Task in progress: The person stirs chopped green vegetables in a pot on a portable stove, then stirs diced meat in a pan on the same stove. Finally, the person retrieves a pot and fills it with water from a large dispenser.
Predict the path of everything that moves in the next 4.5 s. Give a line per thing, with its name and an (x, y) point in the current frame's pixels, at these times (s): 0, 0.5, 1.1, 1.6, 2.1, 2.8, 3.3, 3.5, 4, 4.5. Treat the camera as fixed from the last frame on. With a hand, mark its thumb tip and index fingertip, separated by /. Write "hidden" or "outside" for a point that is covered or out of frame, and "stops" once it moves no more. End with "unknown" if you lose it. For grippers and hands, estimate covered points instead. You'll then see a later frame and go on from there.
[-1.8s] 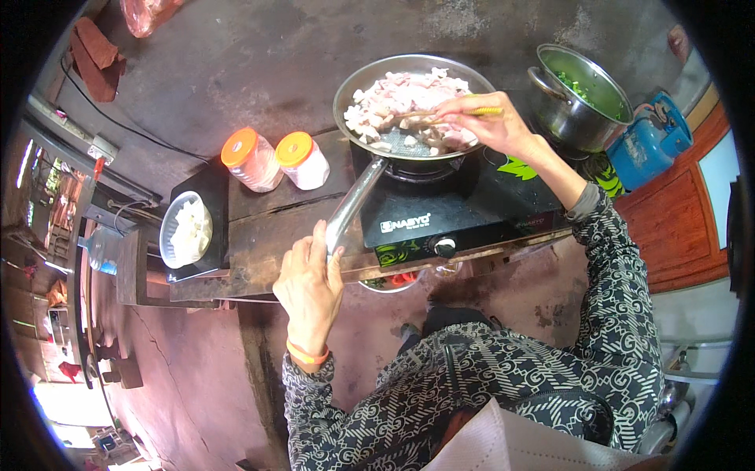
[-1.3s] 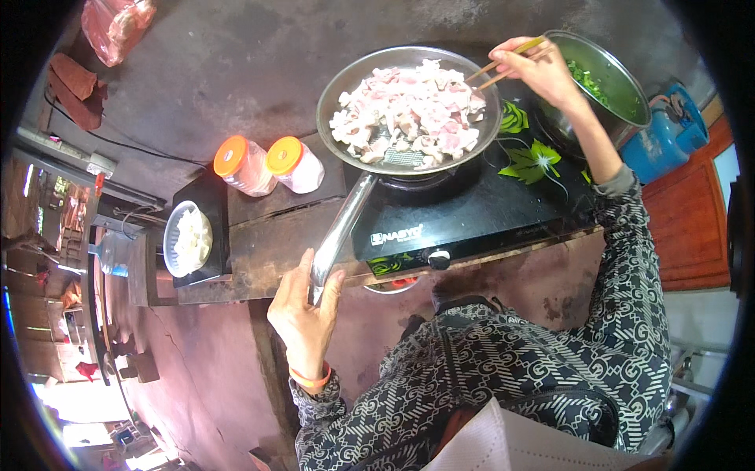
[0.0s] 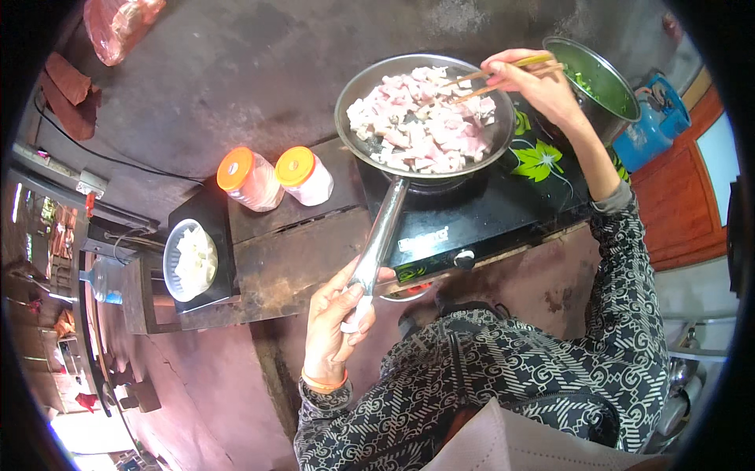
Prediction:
steel frying pan with diced meat: (423, 118) (424, 117) (401, 131) (393, 148) (395, 142) (398, 143) (399, 142) (399, 141) (408, 137) (428, 124)
pair of wooden chopsticks: (504, 78) (430, 84) (442, 140) (426, 74) (467, 105) (448, 91) (436, 98) (488, 83) (504, 65) (473, 107)
left hand: (358, 286)/(367, 257) (359, 277)/(377, 249) (370, 268)/(387, 237) (375, 262)/(391, 237) (372, 270)/(387, 244) (370, 269)/(386, 246) (372, 268)/(386, 240) (370, 271)/(385, 242) (371, 276)/(387, 245) (359, 279)/(375, 251)
right hand: (489, 65)/(479, 64) (420, 88)/(414, 90) (448, 141)/(436, 139) (419, 72)/(419, 74) (464, 89)/(457, 94) (442, 85)/(439, 89) (434, 97)/(429, 99) (480, 70)/(475, 74) (486, 62)/(477, 63) (462, 100)/(450, 100)

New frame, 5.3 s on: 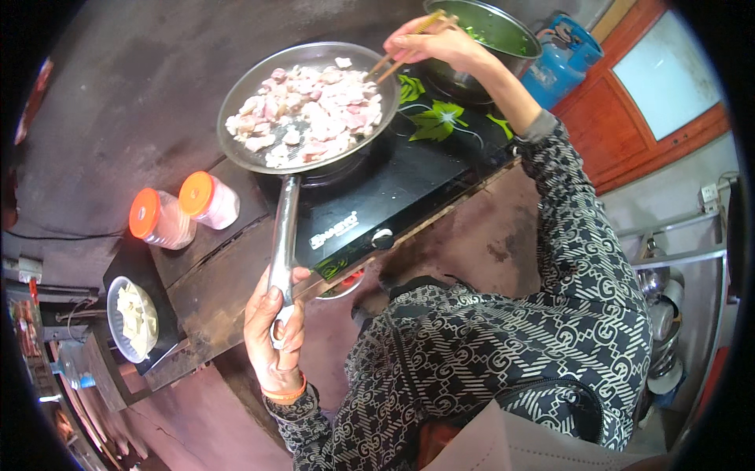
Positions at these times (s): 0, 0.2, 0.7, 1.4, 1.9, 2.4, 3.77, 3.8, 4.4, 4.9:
pair of wooden chopsticks: (408, 45) (417, 58) (374, 68) (378, 60) (375, 51) (410, 40) (319, 113) (323, 109) (295, 61) (333, 65)
right hand: (394, 38)/(389, 42) (403, 49)/(394, 54) (370, 49)/(357, 54) (371, 58)/(364, 58) (361, 42)/(355, 46) (402, 29)/(394, 33) (321, 118)/(310, 120) (325, 110)/(313, 112) (283, 64)/(278, 68) (311, 80)/(300, 88)

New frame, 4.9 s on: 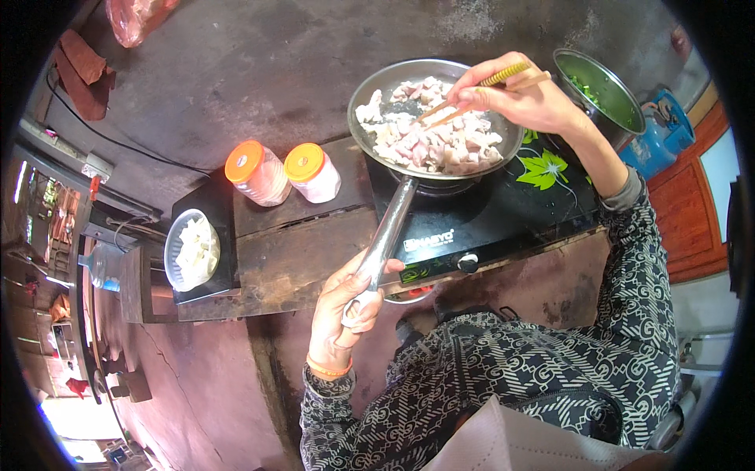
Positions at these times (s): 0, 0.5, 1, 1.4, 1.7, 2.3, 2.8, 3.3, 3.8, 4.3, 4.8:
steel frying pan with diced meat: (434, 121) (437, 118) (437, 121) (436, 121) (440, 119) (418, 133) (408, 134) (408, 137) (404, 138) (412, 135) (432, 123)
pair of wooden chopsticks: (481, 94) (454, 74) (478, 123) (509, 63) (479, 76) (504, 57) (453, 95) (459, 142) (450, 74) (451, 118) (522, 90)
left hand: (363, 271)/(380, 244) (365, 269)/(383, 244) (369, 267)/(385, 242) (367, 269)/(383, 244) (370, 266)/(386, 240) (378, 262)/(392, 233) (377, 257)/(391, 232) (380, 252)/(395, 230) (379, 257)/(392, 235) (379, 263)/(395, 232) (368, 270)/(385, 244)
right hand: (461, 101)/(449, 104) (445, 70)/(439, 70) (465, 128)/(457, 133) (499, 51)/(490, 53) (467, 68)/(460, 70) (486, 54)/(480, 58) (454, 81)/(450, 87) (455, 148)/(443, 148) (448, 70)/(441, 70) (440, 121)/(435, 123) (510, 77)/(504, 81)

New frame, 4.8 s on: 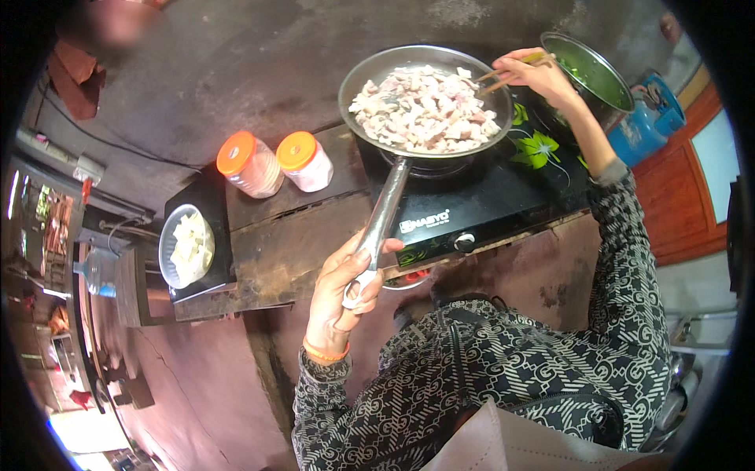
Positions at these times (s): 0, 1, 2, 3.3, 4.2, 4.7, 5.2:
steel frying pan with diced meat: (425, 104) (428, 102) (403, 116) (400, 117) (406, 118) (416, 106) (401, 116)
pair of wooden chopsticks: (513, 72) (453, 138) (447, 85) (437, 104) (475, 70) (480, 119) (474, 55)
right hand: (502, 59)/(496, 63) (440, 143)/(429, 138) (432, 81)/(428, 87) (434, 107)/(424, 110) (466, 61)/(453, 66) (480, 123)/(468, 118) (475, 48)/(468, 50)

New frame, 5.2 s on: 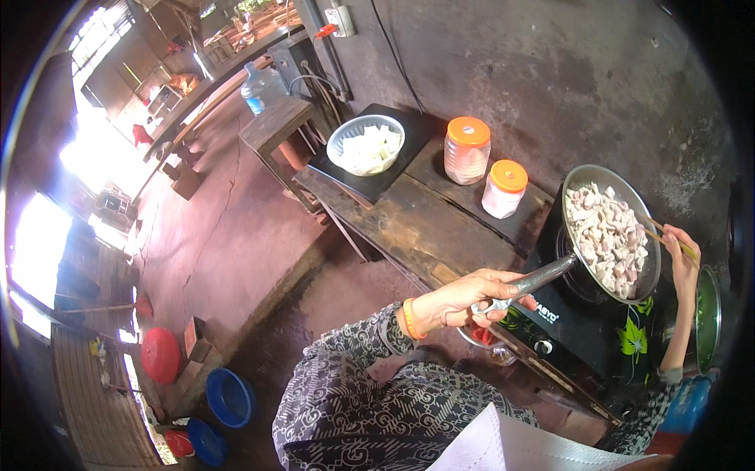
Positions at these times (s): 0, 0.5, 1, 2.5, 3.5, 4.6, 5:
steel frying pan with diced meat: (609, 234) (609, 234) (610, 235) (624, 243) stops
pair of wooden chopsticks: (667, 238) (673, 291) (653, 262) (676, 253) (622, 252) (627, 245) (682, 246)
left hand: (515, 290)/(533, 280) (514, 290)/(531, 282) (515, 289)/(531, 281) (510, 285)/(522, 287) (534, 275)/(542, 285) (511, 285)/(520, 284) (511, 287)/(522, 285)
right hand: (671, 235)/(666, 230) (679, 278)/(673, 280) (662, 248)/(654, 244) (675, 235)/(670, 233) (610, 247)/(606, 238) (620, 243)/(613, 239) (681, 230)/(677, 228)

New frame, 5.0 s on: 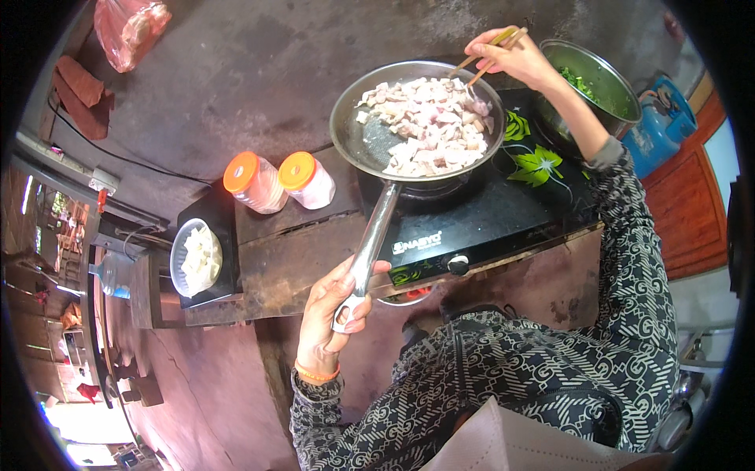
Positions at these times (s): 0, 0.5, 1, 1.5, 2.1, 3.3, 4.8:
pair of wooden chopsticks: (487, 57) (446, 97) (454, 148) (509, 77) (471, 100) (480, 89) (466, 75)
left hand: (350, 274)/(368, 253) (344, 271)/(365, 252) (345, 275)/(364, 253) (343, 273)/(362, 255) (340, 265)/(359, 247) (351, 263)/(372, 243) (360, 254)/(379, 232)
right hand: (471, 46)/(467, 49) (426, 97)/(420, 101) (447, 157)/(434, 156) (496, 62)/(486, 63) (460, 84)/(448, 87) (462, 93)/(453, 95) (450, 70)/(444, 74)

